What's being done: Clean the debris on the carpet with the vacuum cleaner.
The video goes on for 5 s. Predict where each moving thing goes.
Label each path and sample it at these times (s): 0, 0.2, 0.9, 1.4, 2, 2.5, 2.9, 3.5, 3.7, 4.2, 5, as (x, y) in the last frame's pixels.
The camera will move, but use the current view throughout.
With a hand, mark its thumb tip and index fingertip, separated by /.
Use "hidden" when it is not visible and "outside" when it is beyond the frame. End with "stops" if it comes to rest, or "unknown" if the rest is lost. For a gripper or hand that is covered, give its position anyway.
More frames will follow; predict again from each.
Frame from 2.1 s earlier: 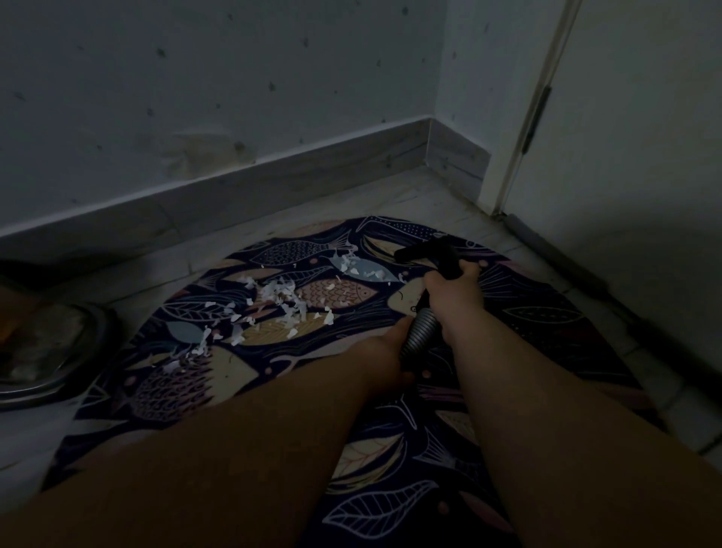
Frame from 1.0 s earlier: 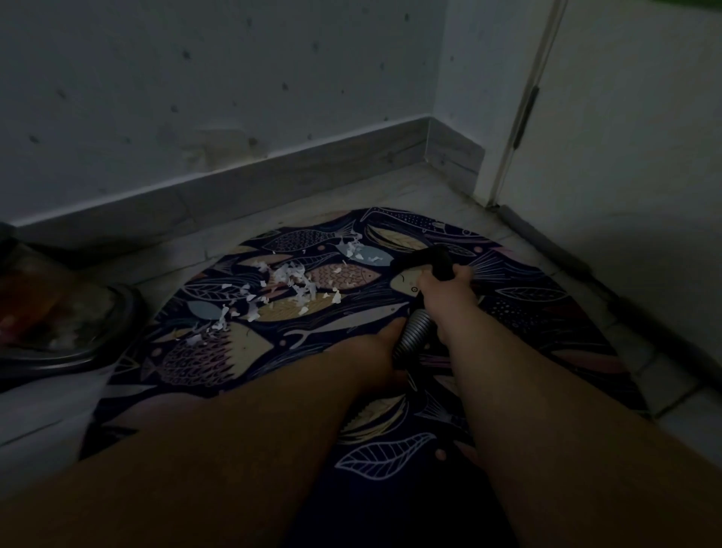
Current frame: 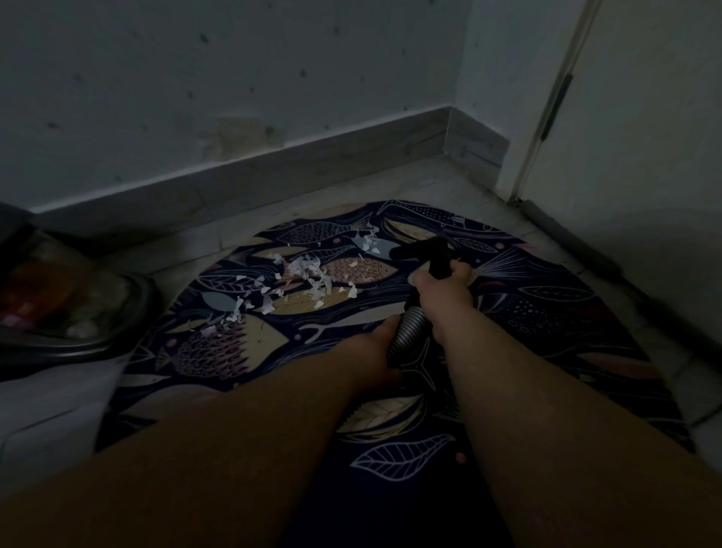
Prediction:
ribbed vacuum hose with black nozzle: (425, 287) (420, 288) (420, 317) (403, 328) (392, 335) (389, 328) (408, 320) (389, 302) (390, 299) (412, 291) (412, 272)
left hand: (404, 370)/(396, 305) (400, 372)/(392, 305) (401, 422)/(399, 340) (388, 442)/(376, 351) (378, 451)/(367, 359) (372, 443)/(364, 353) (387, 425)/(385, 340) (368, 397)/(364, 322) (371, 394)/(365, 320) (387, 372)/(381, 307) (396, 345)/(388, 289)
right hand: (418, 275)/(449, 264) (413, 274)/(444, 263) (411, 296)/(447, 272) (394, 311)/(428, 281) (382, 319)/(413, 287) (382, 313)/(413, 286) (402, 303)/(435, 278) (382, 286)/(414, 265) (386, 284)/(417, 266) (406, 276)/(437, 263) (410, 261)/(436, 249)

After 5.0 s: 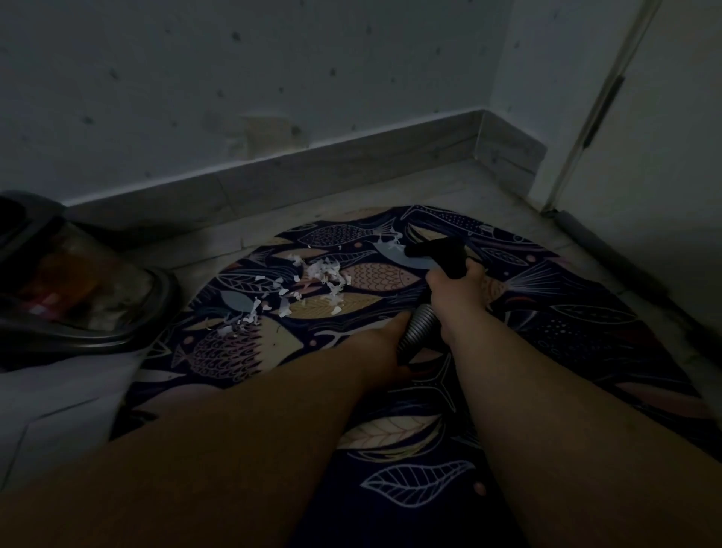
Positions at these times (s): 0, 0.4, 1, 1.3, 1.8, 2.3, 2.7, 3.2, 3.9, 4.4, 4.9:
ribbed vacuum hose with black nozzle: (438, 285) (417, 272) (397, 257) (407, 257) (496, 288) (513, 320) (463, 354) (397, 375) (357, 384) (300, 396) (293, 398)
left hand: (417, 364)/(412, 302) (395, 347)/(392, 287) (381, 331)/(373, 274) (381, 326)/(382, 270) (462, 361)/(462, 301) (471, 412)/(476, 332) (433, 464)/(429, 369) (367, 512)/(365, 400) (324, 525)/(324, 410) outside/(267, 428) outside/(259, 431)
right hand: (435, 273)/(464, 261) (415, 261)/(443, 248) (393, 245)/(420, 233) (408, 248)/(437, 237) (500, 275)/(540, 274) (510, 303)/(551, 303) (437, 339)/(487, 319) (387, 364)/(431, 335) (336, 373)/(384, 336) (282, 386)/(333, 347) (279, 383)/(328, 350)

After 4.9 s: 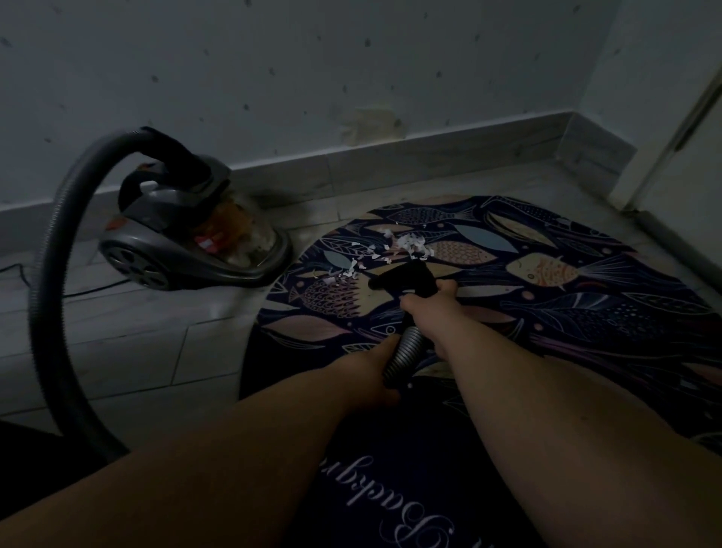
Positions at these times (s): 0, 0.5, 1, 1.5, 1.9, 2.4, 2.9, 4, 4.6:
ribbed vacuum hose with black nozzle: (419, 308) (421, 302) (379, 303) (370, 305) (361, 304) (314, 299) (364, 296) (499, 288) (480, 285)
left hand: (400, 392)/(395, 325) (405, 382)/(398, 318) (363, 382)/(359, 321) (353, 387)/(349, 323) (343, 384)/(339, 321) (297, 371)/(293, 314) (347, 375)/(343, 313) (478, 361)/(471, 299) (461, 359)/(455, 299)
right hand: (407, 299)/(438, 285) (410, 294)/(440, 281) (363, 296)/(393, 279) (352, 298)/(381, 281) (350, 297)/(376, 284) (306, 292)/(338, 275) (344, 288)/(375, 269) (493, 278)/(523, 273) (470, 275)/(499, 268)

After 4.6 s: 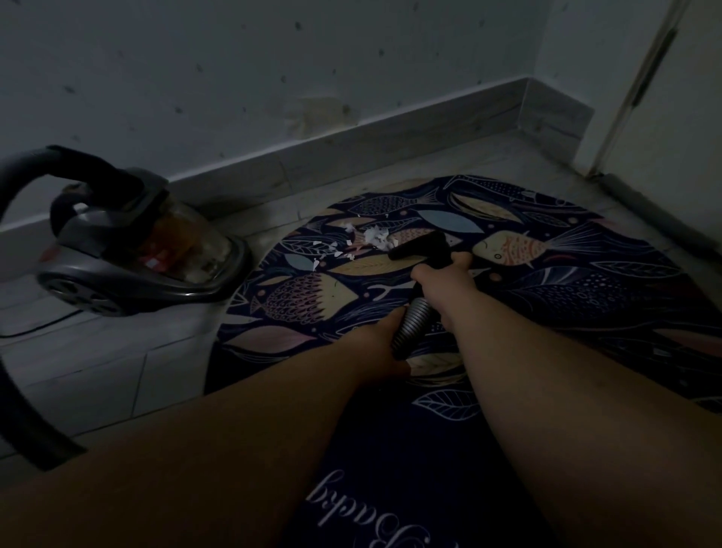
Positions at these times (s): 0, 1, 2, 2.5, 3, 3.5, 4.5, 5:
ribbed vacuum hose with black nozzle: (429, 279) (438, 273) (425, 274) (405, 273) (425, 272) (409, 261) (398, 256) (368, 241)
left hand: (411, 363)/(403, 297) (415, 354)/(412, 289) (405, 358)/(400, 291) (388, 348)/(382, 288) (403, 351)/(399, 286) (388, 331)/(383, 273) (374, 318)/(372, 266) (355, 302)/(350, 253)
right hand: (418, 268)/(451, 256) (428, 263)/(462, 250) (415, 261)/(448, 251) (395, 264)/(425, 249) (415, 260)/(451, 248) (402, 250)/(434, 241) (383, 245)/(419, 230) (356, 230)/(392, 215)

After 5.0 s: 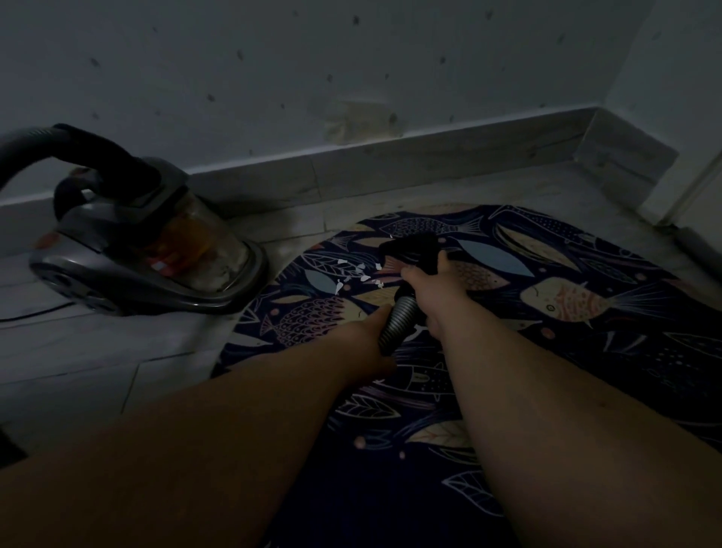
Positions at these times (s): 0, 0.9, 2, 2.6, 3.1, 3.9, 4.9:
ribbed vacuum hose with black nozzle: (415, 282) (424, 257) (434, 305) (440, 359) (450, 370) (415, 338) (387, 343)
left hand: (395, 360)/(392, 294) (410, 322)/(404, 267) (388, 387)/(401, 312) (380, 492)/(381, 378) (406, 475)/(400, 392) (389, 431)/(377, 363) (359, 453)/(352, 391)
right hand: (402, 266)/(444, 251) (421, 244)/(452, 234) (433, 291)/(469, 287) (430, 329)/(482, 317) (441, 344)/(488, 332) (407, 319)/(447, 303) (378, 326)/(411, 307)

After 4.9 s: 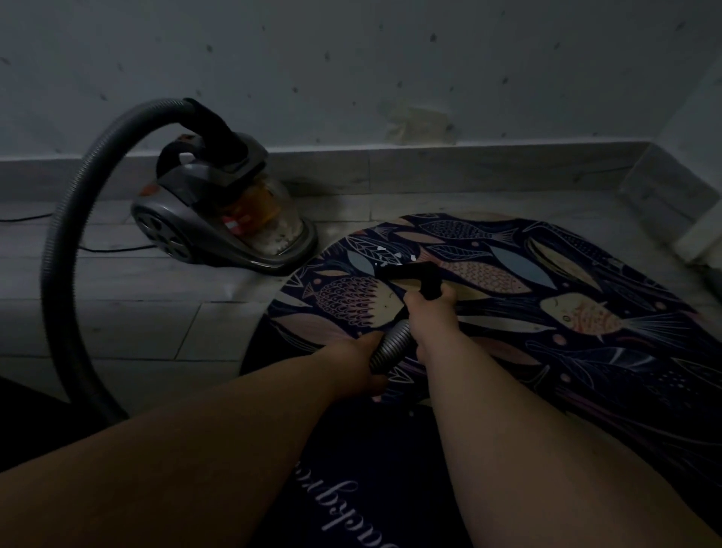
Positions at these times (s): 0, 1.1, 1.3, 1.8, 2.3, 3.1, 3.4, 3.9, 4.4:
ribbed vacuum hose with black nozzle: (419, 308) (415, 298) (427, 298) (456, 300) (415, 278) (397, 253) (419, 241) (490, 242) (602, 271)
left hand: (385, 384)/(384, 341) (387, 361)/(385, 315) (399, 359)/(397, 312) (424, 359)/(426, 316) (387, 334)/(386, 299) (371, 302)/(372, 265) (393, 281)/(394, 250) (465, 282)/(467, 251) (564, 309)/(571, 283)
right hand: (413, 294)/(442, 287) (414, 282)/(443, 278) (426, 284)/(457, 278) (457, 286)/(485, 281) (415, 266)/(443, 262) (393, 241)/(423, 235) (418, 231)/(446, 224) (485, 232)/(518, 229) (599, 260)/(637, 261)

